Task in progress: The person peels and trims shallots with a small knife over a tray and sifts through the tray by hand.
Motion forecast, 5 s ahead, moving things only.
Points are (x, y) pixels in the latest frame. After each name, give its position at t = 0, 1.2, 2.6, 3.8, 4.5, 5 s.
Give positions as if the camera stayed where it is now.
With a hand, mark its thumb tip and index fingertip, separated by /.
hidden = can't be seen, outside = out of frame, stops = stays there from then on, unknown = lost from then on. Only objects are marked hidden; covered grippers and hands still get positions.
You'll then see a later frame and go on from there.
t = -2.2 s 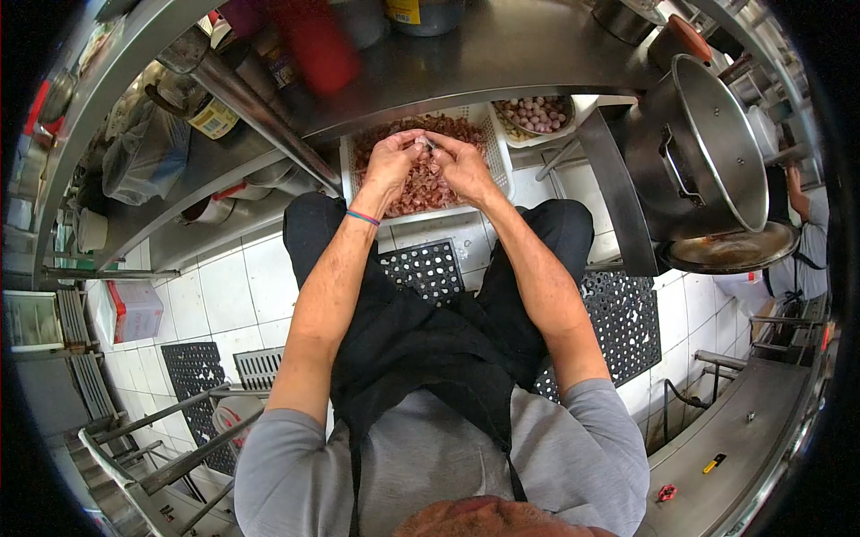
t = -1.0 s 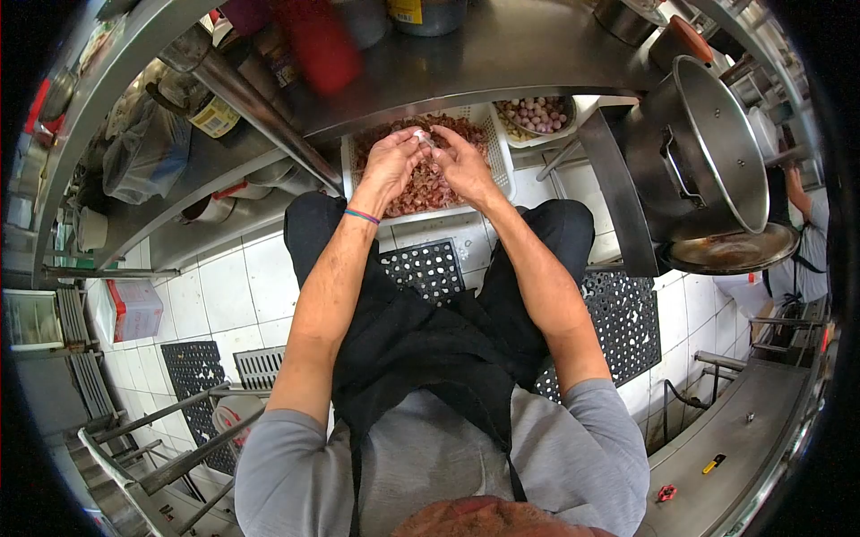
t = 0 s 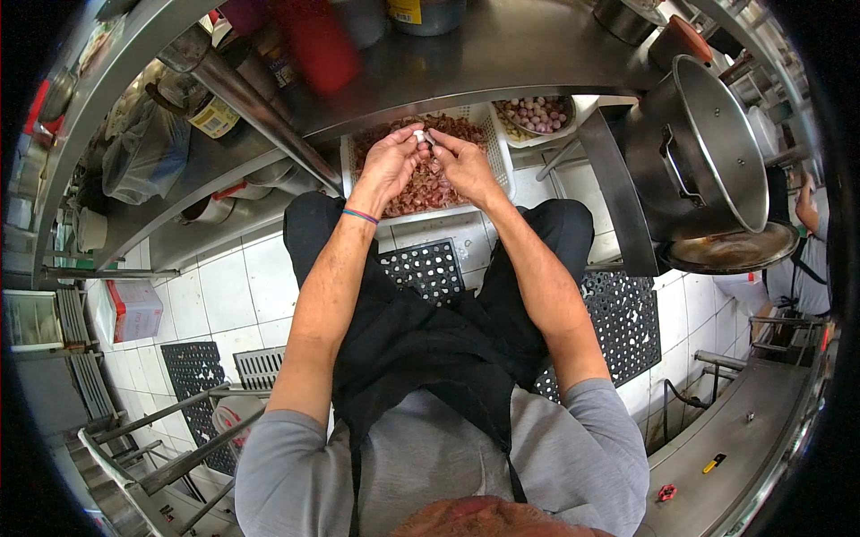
small knife: (430, 140) (464, 141) (491, 152) (480, 150) (464, 158) (469, 125)
small shallot: (418, 136) (416, 158) hidden hidden hidden hidden
left hand: (415, 136)/(423, 127) (410, 150)/(419, 149) (400, 202)/(399, 201) (435, 195)/(434, 191) (399, 187)/(402, 185) (415, 190)/(414, 188)
right hand: (436, 150)/(434, 132) (470, 159)/(477, 137) (506, 164)/(502, 156) (494, 167)/(492, 160) (472, 163)/(472, 152) (479, 130)/(478, 123)

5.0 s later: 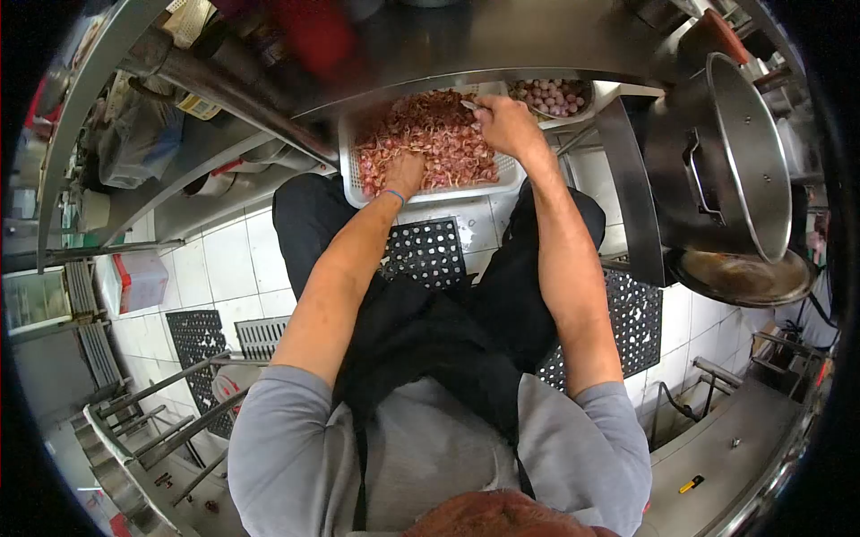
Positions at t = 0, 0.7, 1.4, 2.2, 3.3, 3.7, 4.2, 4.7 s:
small knife: (470, 106) (437, 121) (416, 126) (426, 124) (446, 115) (425, 127) (427, 126) (434, 119)
left hand: (415, 168)/(415, 166) (411, 109)/(422, 120) (405, 111)/(422, 120) (415, 115)/(425, 123) (417, 110)/(433, 112) (414, 110)/(426, 111) (420, 119)/(427, 115) (432, 120)/(441, 119)
right hand: (481, 113)/(481, 104) (450, 133)/(441, 115) (422, 136)/(419, 117) (424, 128)/(420, 117) (452, 121)/(450, 120) (431, 138)/(434, 119) (429, 133)/(430, 117) (436, 118)/(435, 119)

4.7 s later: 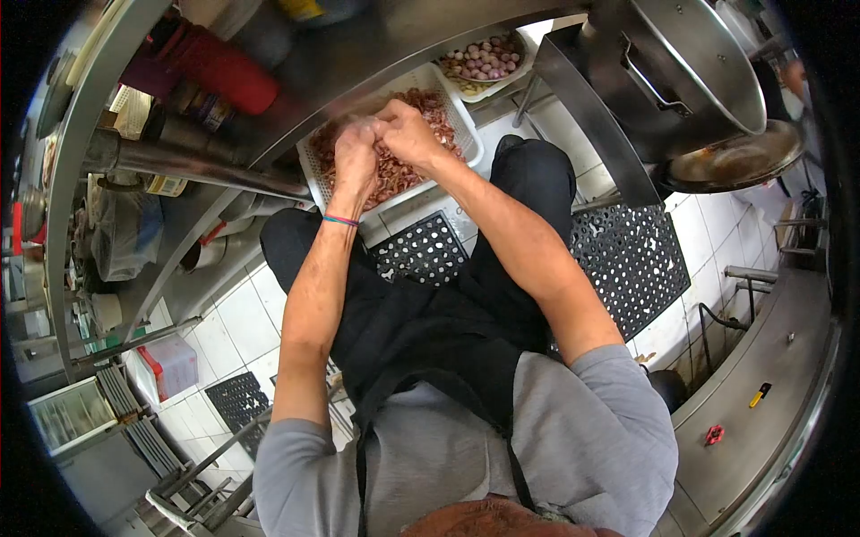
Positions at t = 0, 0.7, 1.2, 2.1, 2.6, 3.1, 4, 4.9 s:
small knife: (375, 122) (379, 118) (389, 102) (375, 126) (375, 124) (381, 123) stops
left hand: (371, 124)/(380, 120) (370, 123)/(380, 117) (373, 124)/(382, 112) (365, 123)/(374, 112) (365, 124)/(371, 113) (361, 122)/(372, 113) (354, 121)/(364, 117) (364, 122)/(374, 114)
right hand: (376, 121)/(376, 122) (384, 117)/(386, 120) (397, 111)/(394, 115) (383, 134)/(371, 113) (384, 130)/(370, 116) (389, 122)/(372, 119) (384, 139)/(372, 118) (391, 126)/(378, 124)

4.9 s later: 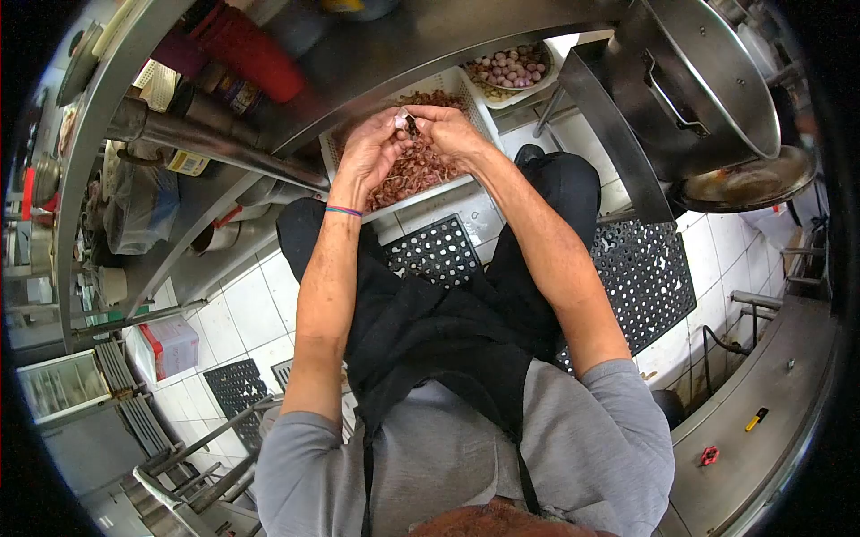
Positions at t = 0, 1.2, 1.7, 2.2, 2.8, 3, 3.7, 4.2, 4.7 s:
small knife: (410, 122) (422, 102) (436, 114) (460, 113) (530, 156) (528, 156) (519, 155) (513, 154) (512, 155)
small shallot: (400, 122) (398, 124) (394, 129) (408, 146) hidden hidden hidden hidden hidden
left hand: (392, 118)/(402, 111) (388, 119)/(399, 113) (384, 124)/(393, 118) (404, 136)/(412, 136) (407, 138)/(409, 136) (368, 147)/(366, 145) (393, 176)/(389, 163) (398, 177)/(397, 179) (395, 182)/(394, 182)
right hand: (418, 125)/(405, 121) (438, 109)/(430, 96) (447, 126)/(443, 109) (468, 129)/(471, 115) (487, 128)/(487, 120) (471, 137)/(477, 122) (454, 131)/(459, 124) (459, 132)/(461, 127) (459, 136)/(457, 127)

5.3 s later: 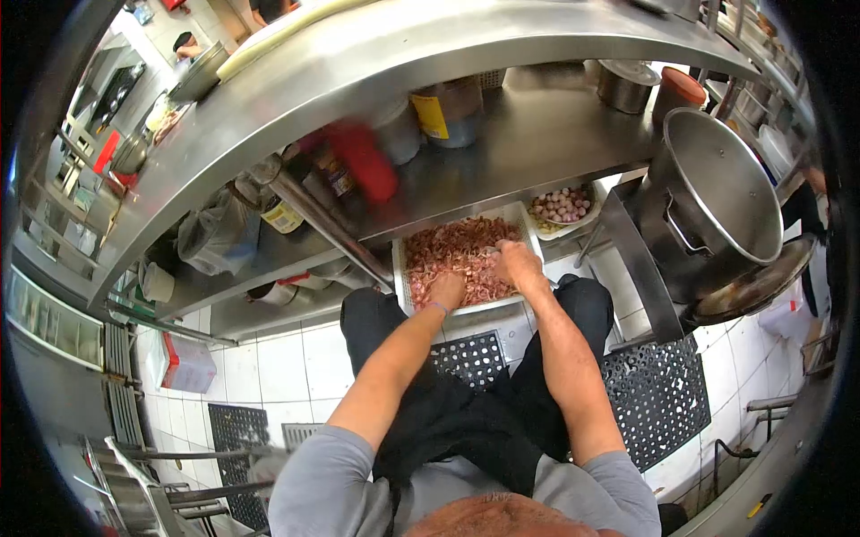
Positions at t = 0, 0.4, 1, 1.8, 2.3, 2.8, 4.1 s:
small knife: (497, 251) (484, 248) (469, 246) (455, 246) (458, 243) (458, 241) (465, 245)
left hand: (455, 285)/(454, 286) (461, 260)/(446, 261) (458, 240)/(464, 249) (444, 232)/(451, 235) (454, 241)/(465, 239) (459, 240)/(466, 237) (453, 233)/(462, 237)
right hand: (498, 257)/(502, 251) (489, 251)/(493, 247) (466, 259)/(468, 242) (461, 252)/(463, 240) (463, 250)/(464, 238) stops

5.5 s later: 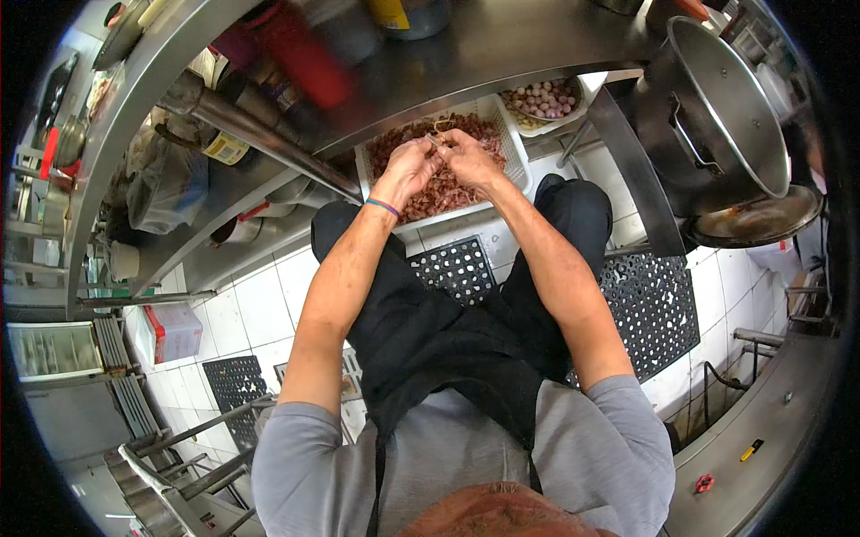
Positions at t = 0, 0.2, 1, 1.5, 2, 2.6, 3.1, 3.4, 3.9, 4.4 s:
small knife: (437, 142) (436, 144) (439, 141) (438, 140) (438, 140) (451, 133) (455, 136) (439, 147) stops
right hand: (440, 148)/(438, 143) (439, 149)/(438, 141) (444, 149)/(442, 133) (441, 148)/(433, 131) (443, 148)/(440, 140) (453, 135)/(453, 140) (457, 147)/(457, 143) (442, 153)/(446, 133) (440, 151)/(441, 140) (442, 152)/(437, 145)

